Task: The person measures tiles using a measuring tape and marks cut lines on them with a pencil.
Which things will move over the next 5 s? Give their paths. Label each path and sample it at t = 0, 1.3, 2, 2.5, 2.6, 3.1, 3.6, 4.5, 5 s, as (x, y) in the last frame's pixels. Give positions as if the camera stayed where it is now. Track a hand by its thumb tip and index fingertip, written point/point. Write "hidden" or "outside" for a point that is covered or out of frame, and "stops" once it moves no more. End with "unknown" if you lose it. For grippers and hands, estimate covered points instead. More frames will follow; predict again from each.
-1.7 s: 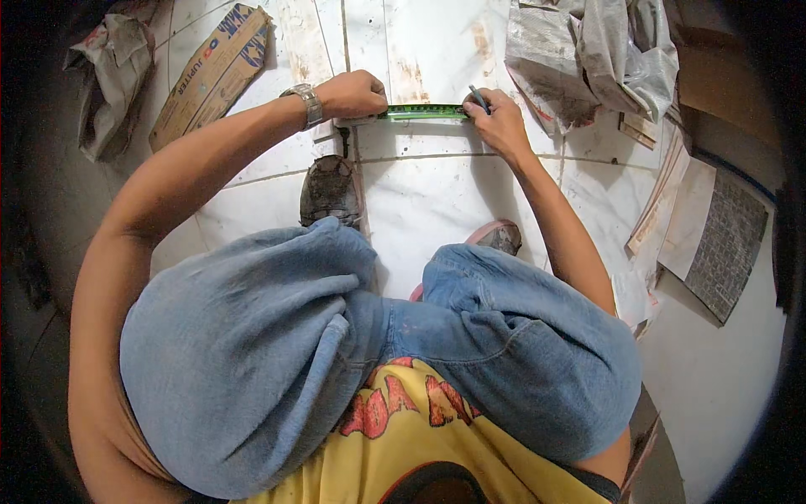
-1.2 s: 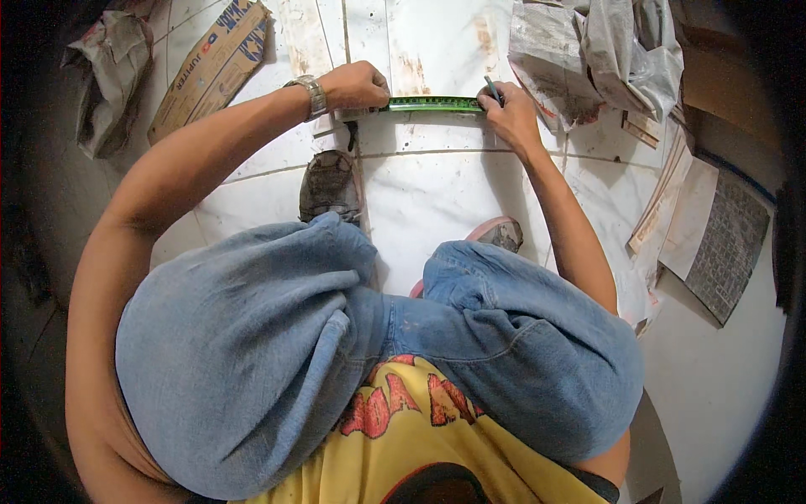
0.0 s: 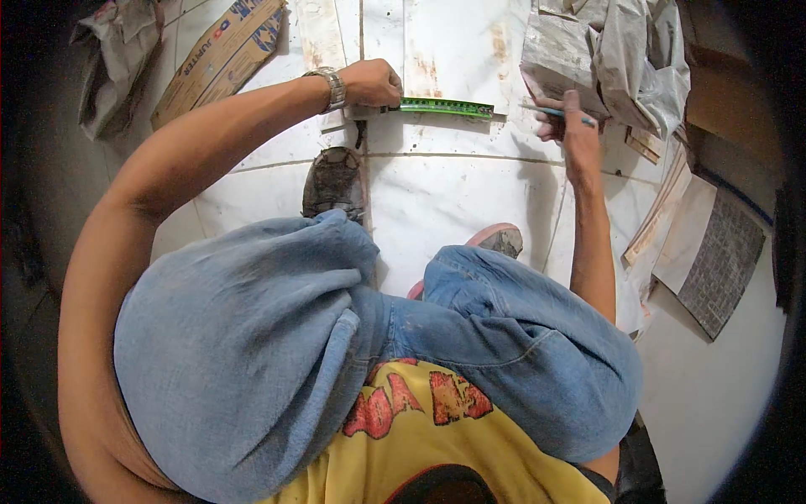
tape measure with green blade: (369, 110) (371, 110) (360, 22) outside outside outside outside outside outside
dark marking pencil: (558, 113) (518, 108) (593, 77) outside outside outside outside outside (591, 6)
left hand: (396, 102)/(391, 102) (397, 102)/(393, 100) (390, 19)/(389, 23) outside outside outside outside outside outside
right hand: (567, 92)/(541, 105) (499, 109)/(502, 108) (570, 77)/(569, 77) outside outside outside outside outside outside/(571, 2)

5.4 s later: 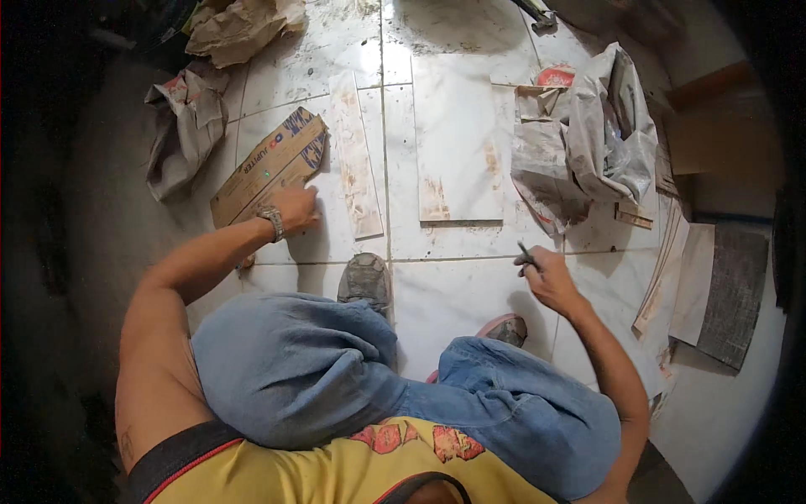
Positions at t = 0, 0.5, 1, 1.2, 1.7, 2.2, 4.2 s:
tape measure with green blade: (297, 227) (287, 251) stops
dark marking pencil: (528, 256) (466, 264) (483, 240) (488, 239) (489, 224) stops
narrow white tile strip: (354, 155) (355, 156) (457, 131) (473, 142) stops
left hand: (313, 215)/(302, 201) (359, 139)/(324, 123) (473, 108)/(446, 111) (481, 117)/(450, 112) (478, 124)/(444, 112) (476, 123)/(435, 101) (467, 115)/(431, 102)
right hand: (530, 267)/(522, 265) (466, 272)/(465, 276) (467, 243)/(462, 242) (474, 242)/(471, 245) (477, 227)/(498, 220) stops

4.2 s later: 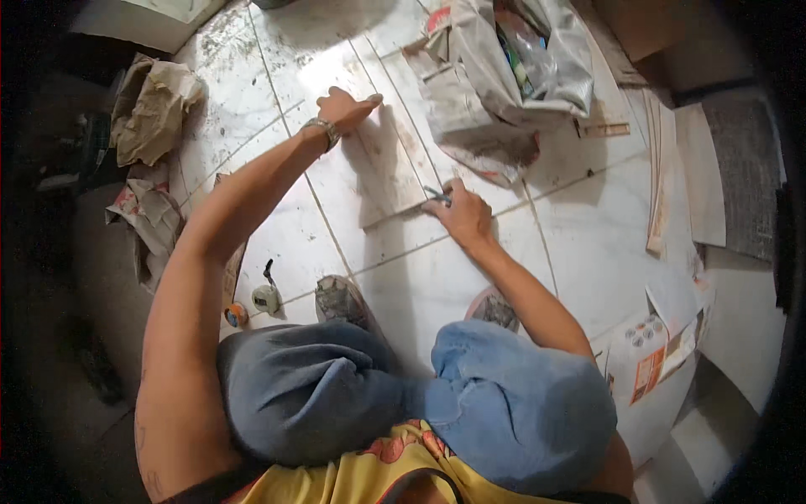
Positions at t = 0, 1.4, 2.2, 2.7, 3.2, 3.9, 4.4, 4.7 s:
left hand: (374, 100)/(339, 103) (331, 56)/(335, 50) (337, 54)/(326, 43) (356, 80)/(327, 48) stops

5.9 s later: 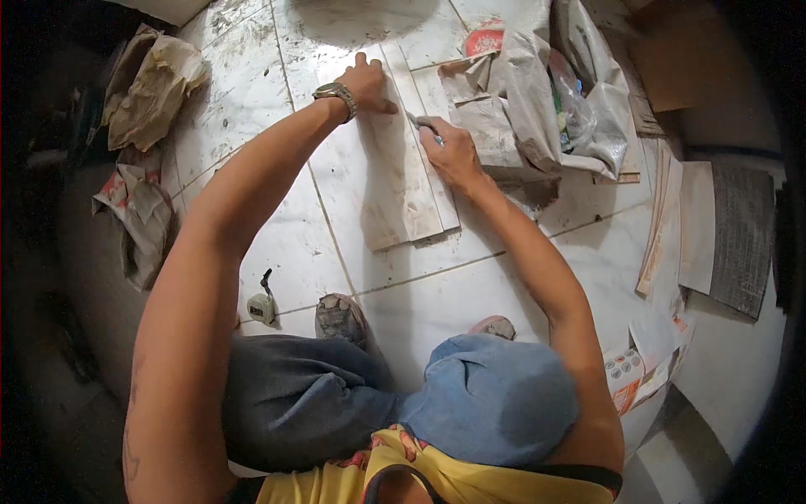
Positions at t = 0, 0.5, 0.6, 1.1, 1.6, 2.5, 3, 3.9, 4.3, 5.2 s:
dark marking pencil: (426, 129) (397, 45) (399, 48) (476, 268) (438, 149) (462, 206) (495, 313) hidden hidden hidden
narrow white tile strip: (401, 147) (397, 147) (400, 150) (407, 154) (397, 147) (400, 152) (402, 155) (284, 204) (283, 212) (298, 217)
large white rectangular tile: (632, 164) (632, 164) (632, 164) (632, 164) (632, 164) (632, 164) (632, 164) (609, 111) stops
left hand: (392, 112)/(372, 72) (395, 111)/(374, 72) (394, 109)/(374, 69) (393, 107)/(375, 68) (393, 108)/(376, 72) (393, 105)/(374, 68) (404, 97)/(365, 65) (278, 161)/(255, 130) (274, 173)/(250, 146) (555, 159)/(568, 161)
right hand: (424, 128)/(422, 120) (392, 48)/(391, 46) (395, 52)/(392, 50) (479, 276)/(488, 274) (439, 152)/(435, 142) (462, 220)/(468, 216) (489, 322)/(486, 307) (623, 161)/(634, 165) (615, 152)/(633, 151) (621, 163)/(631, 161)

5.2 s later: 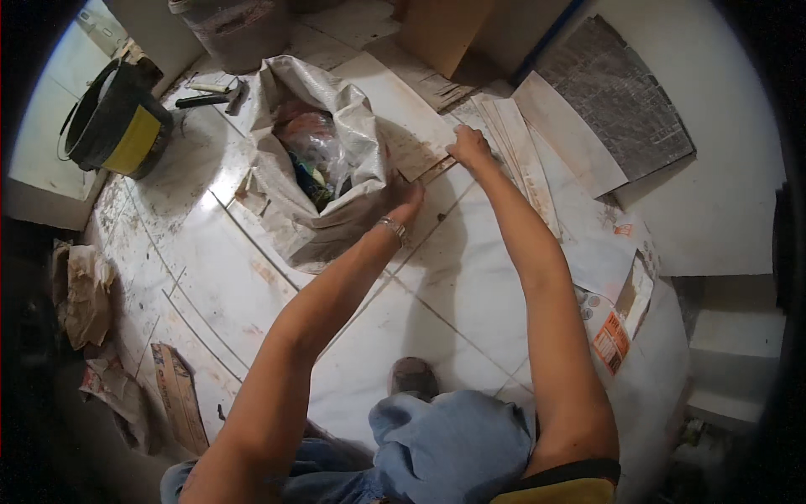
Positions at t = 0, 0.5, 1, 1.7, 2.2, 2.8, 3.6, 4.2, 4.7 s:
large white rectangular tile: (401, 113) (409, 108) (461, 132) (540, 275) (491, 322) (469, 315) (530, 304) (498, 325) (512, 282)
left hand: (394, 190)/(408, 183) (430, 150)/(437, 161) (489, 262)/(475, 275) (476, 288)/(499, 238) (451, 236)/(428, 203) (560, 357)/(565, 301) (462, 220)/(427, 197) (492, 191)/(465, 170) (598, 334)/(616, 279)
right hand: (448, 147)/(459, 138) (464, 126)/(468, 131) (546, 187)/(519, 174) (632, 288)/(607, 259) (614, 339)/(594, 308) (600, 322)/(580, 300) (648, 337)/(625, 299) (618, 331)/(596, 302) (633, 304)/(599, 272)

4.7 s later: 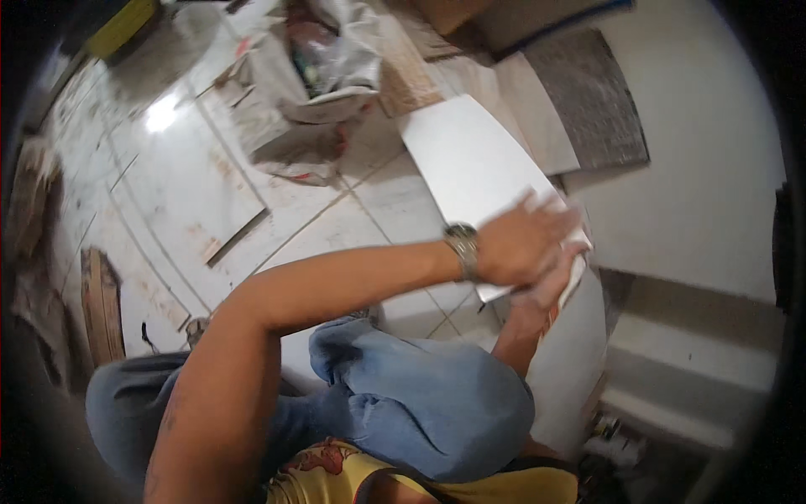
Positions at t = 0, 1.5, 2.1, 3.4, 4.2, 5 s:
tape measure with green blade: hidden (153, 367) (153, 367) (153, 367) (180, 291) (190, 283)
large white rectangular tile: (489, 189) (197, 188) (198, 176) (184, 176) (186, 187) (186, 187)
left hand: (555, 259)/(573, 216) (166, 188)/(168, 183) (166, 176)/(162, 176) (204, 259)/(208, 267) (185, 273)/(195, 262) (200, 267)/(200, 270)
right hand: (585, 243)/(553, 216) (268, 233)/(275, 222) (272, 223)/(275, 195) (282, 208)/(280, 188) (224, 254)/(226, 252) (246, 210)/(246, 206)

